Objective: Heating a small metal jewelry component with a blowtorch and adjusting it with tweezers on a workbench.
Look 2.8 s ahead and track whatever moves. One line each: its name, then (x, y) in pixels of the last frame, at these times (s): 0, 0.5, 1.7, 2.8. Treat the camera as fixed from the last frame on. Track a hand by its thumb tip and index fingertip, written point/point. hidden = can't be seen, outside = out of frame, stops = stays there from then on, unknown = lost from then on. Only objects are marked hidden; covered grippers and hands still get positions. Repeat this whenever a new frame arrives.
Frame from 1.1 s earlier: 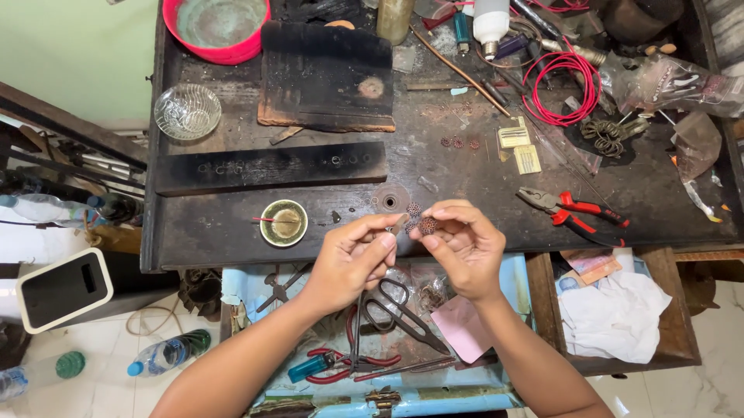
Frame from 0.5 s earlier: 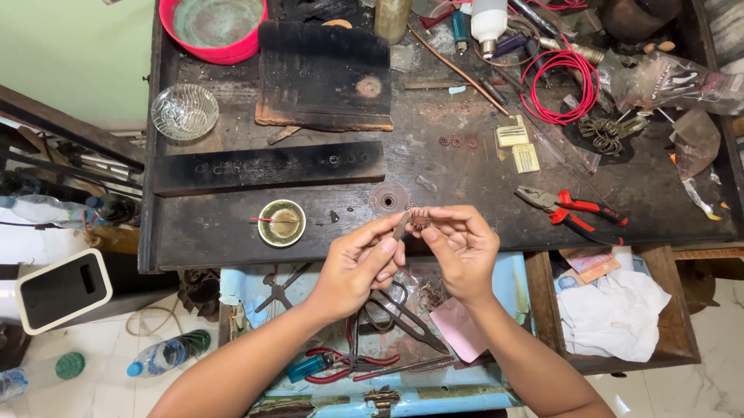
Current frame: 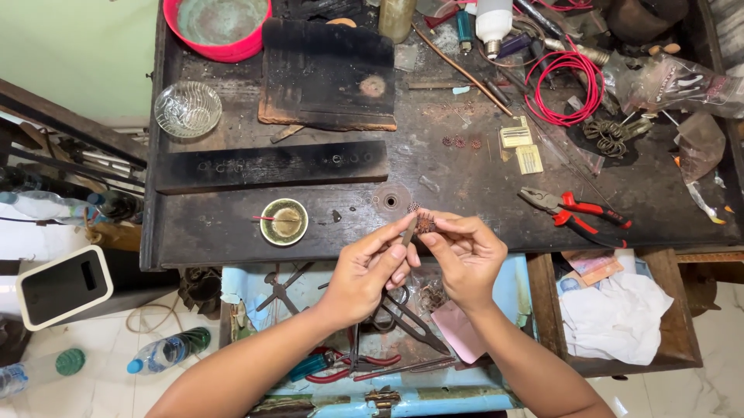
small metal pliers: (408, 235) (410, 236) (372, 246) (383, 232)
left hand: (401, 249)/(413, 215) (401, 249)/(415, 222) (386, 249)/(408, 235) (386, 240)/(406, 221)
right hand: (428, 234)/(441, 226) (427, 235)/(438, 237) (421, 237)/(430, 243) (427, 233)/(442, 225)

